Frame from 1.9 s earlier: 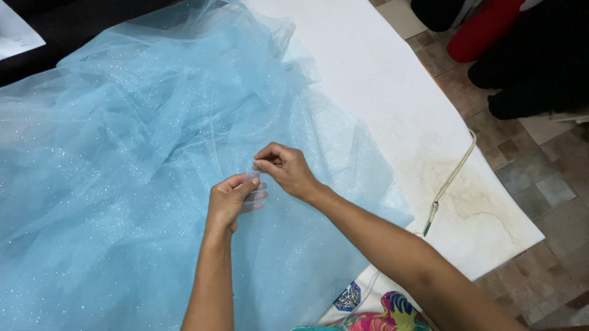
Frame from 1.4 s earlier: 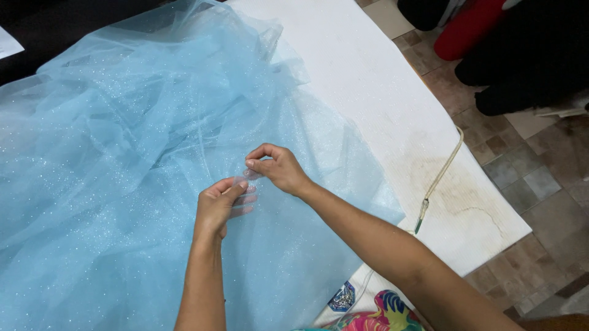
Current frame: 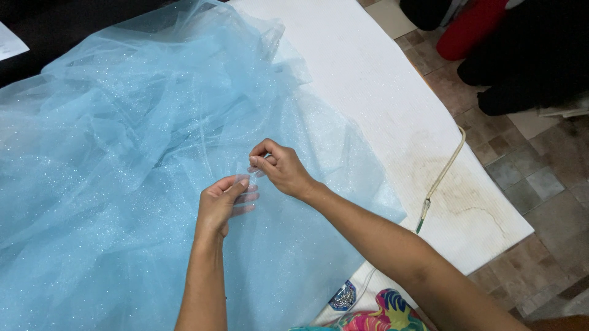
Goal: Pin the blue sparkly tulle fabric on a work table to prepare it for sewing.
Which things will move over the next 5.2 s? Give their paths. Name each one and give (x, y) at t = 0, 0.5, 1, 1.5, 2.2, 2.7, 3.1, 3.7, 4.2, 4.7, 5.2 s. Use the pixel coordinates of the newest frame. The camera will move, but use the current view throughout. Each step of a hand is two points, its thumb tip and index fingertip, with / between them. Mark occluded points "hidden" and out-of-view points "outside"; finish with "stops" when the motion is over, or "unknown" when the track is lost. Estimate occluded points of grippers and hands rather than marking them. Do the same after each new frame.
blue sparkly tulle fabric: (172, 173) (172, 173) (171, 173) (172, 172) (172, 173) (169, 178) (171, 185) (207, 203) (219, 200) (220, 193) (205, 188)
dark-headed sewing pin: (249, 168) (248, 167) (247, 170) (246, 174) (249, 177) (247, 185) stops
dark-headed sewing pin: hidden hidden hidden hidden hidden hidden hidden hidden hidden (375, 291) (390, 275)
left hand: (248, 181)/(248, 177) (247, 182)/(248, 179) (246, 182)/(247, 180) (246, 182)/(246, 178) (248, 186)/(250, 182) (246, 188)/(248, 180) (242, 235)/(247, 230) (238, 245)/(241, 241) (238, 248)/(241, 244) (235, 245)/(236, 240) (233, 245)/(235, 240)
right hand: (251, 158)/(250, 156) (248, 161)/(246, 157) (247, 166)/(246, 159) (246, 169)/(245, 164) (249, 174)/(248, 162) (243, 178)/(238, 158) (250, 172)/(248, 152) (350, 310)/(343, 310) (341, 296)/(345, 297) (377, 292)/(380, 289) (391, 273)/(392, 279)

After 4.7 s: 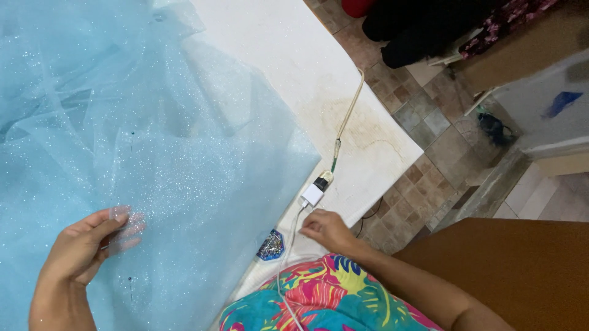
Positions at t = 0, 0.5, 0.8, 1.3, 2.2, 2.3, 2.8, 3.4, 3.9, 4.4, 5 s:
blue sparkly tulle fabric: (90, 158) (66, 156) outside (10, 173) (11, 169) (11, 170) (8, 173) (6, 178) (10, 167) stops
dark-headed sewing pin: (298, 232) (313, 216) (319, 223) (148, 198) (130, 201) (131, 202) (134, 203) (135, 203) (126, 205) (130, 201) (138, 201)
left hand: (125, 216)/(129, 212) (124, 216)/(128, 212) (97, 198)/(124, 209) (134, 214)/(133, 204) (123, 208)/(128, 205) (122, 208)/(129, 206) (126, 207)/(129, 205) (127, 205)/(129, 205) (125, 207)/(129, 206) (126, 205)/(129, 203) (137, 215)/(141, 210)
right hand: (300, 232)/(302, 229) (314, 214)/(316, 219) (320, 229)/(319, 226) (158, 189)/(154, 192) (143, 189)/(151, 202) (146, 188)/(154, 202) (147, 189)/(155, 202) (147, 190)/(154, 202) (139, 199)/(137, 206) (128, 197)/(127, 192) (132, 193)/(134, 188)

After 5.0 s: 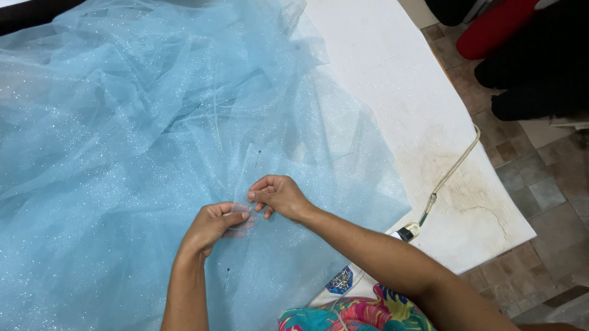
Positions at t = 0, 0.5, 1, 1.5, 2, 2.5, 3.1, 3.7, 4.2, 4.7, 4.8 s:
blue sparkly tulle fabric: (178, 156) (177, 158) (177, 157) (177, 157) (176, 157) (181, 153) (185, 141) stops
dark-headed sewing pin: (258, 156) (258, 156) (258, 156) (258, 156) (258, 156) (258, 156) (263, 154) (268, 145) (263, 148) (263, 150) (262, 153)
dark-headed sewing pin: (249, 202) (249, 203) (248, 205) (246, 206) (245, 215) (240, 222) stops
left hand: (248, 216)/(250, 211) (247, 216)/(250, 211) (246, 212)/(249, 208) (246, 221)/(249, 216) (246, 220)/(251, 215) (257, 184)/(256, 176) (264, 156)/(264, 154) (265, 150)/(264, 150) stops
right hand: (250, 196)/(250, 192) (249, 199)/(251, 196) (248, 202)/(250, 198) (247, 201)/(250, 199) (245, 205)/(247, 203) (276, 154)/(274, 148) (261, 150)/(263, 149) (272, 135)/(276, 131) (268, 137)/(271, 133) stops

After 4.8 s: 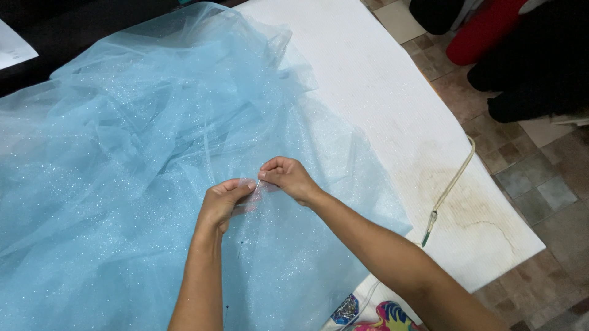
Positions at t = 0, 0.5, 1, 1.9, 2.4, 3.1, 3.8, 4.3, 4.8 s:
blue sparkly tulle fabric: (177, 184) (178, 183) (177, 184) (177, 185) (170, 193) (149, 292) hidden hidden (164, 220)
small blue pin container: (345, 310) (345, 310) (345, 310) (345, 310) (345, 310) (345, 310) (341, 312) (342, 311) (402, 289)
left hand: (256, 185)/(254, 183) (259, 186)/(256, 182) (257, 183)/(254, 181) (253, 185)/(251, 183) (246, 186)/(247, 188) outside unknown
right hand: (261, 175)/(261, 170) (260, 179)/(259, 175) (255, 180)/(256, 174) (260, 191)/(255, 181) (268, 187)/(267, 162) (361, 306)/(354, 304) outside/(341, 295) outside/(342, 295) (399, 314)/(406, 270)

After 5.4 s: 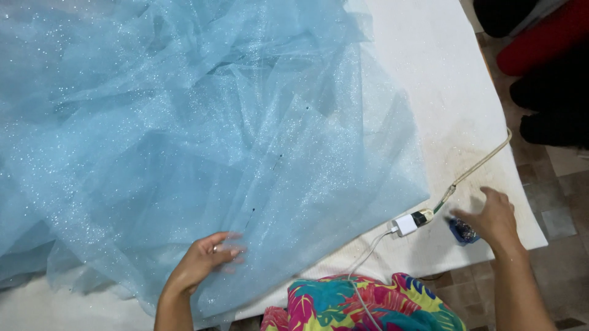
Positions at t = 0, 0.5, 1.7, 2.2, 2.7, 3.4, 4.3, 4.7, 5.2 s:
blue sparkly tulle fabric: (202, 129) hidden (183, 148) (199, 138) (215, 119) (207, 127) (215, 116) stops
right hand: (450, 212)/(481, 188) (307, 114)/(310, 96) (372, 54)/(370, 64) outside (362, 86)/(363, 76) (298, 174)/(298, 171) (305, 164)/(306, 164) (304, 165)/(304, 169) (304, 168)/(305, 172)

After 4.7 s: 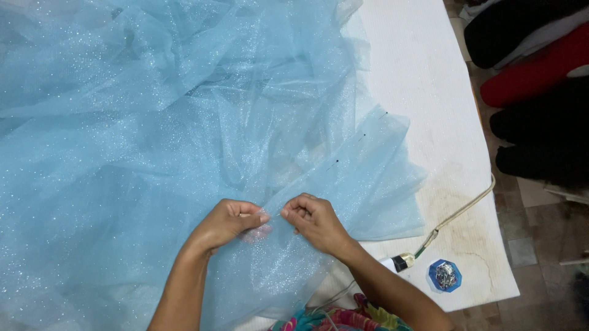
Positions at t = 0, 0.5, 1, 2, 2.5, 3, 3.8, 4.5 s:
blue sparkly tulle fabric: (189, 147) (190, 148) (190, 149) (192, 144) (198, 138) stops
left hand: (266, 222)/(271, 218) (266, 228)/(272, 221) (263, 225)/(266, 223) (264, 237)/(269, 234) (269, 235)/(272, 233) (273, 226)/(274, 224) (280, 225)/(281, 220) (281, 225)/(284, 221)
right hand: (285, 212)/(285, 215) (286, 213)/(286, 217) (281, 217)/(285, 218) (283, 219)/(285, 220) (293, 208)/(298, 210) stops

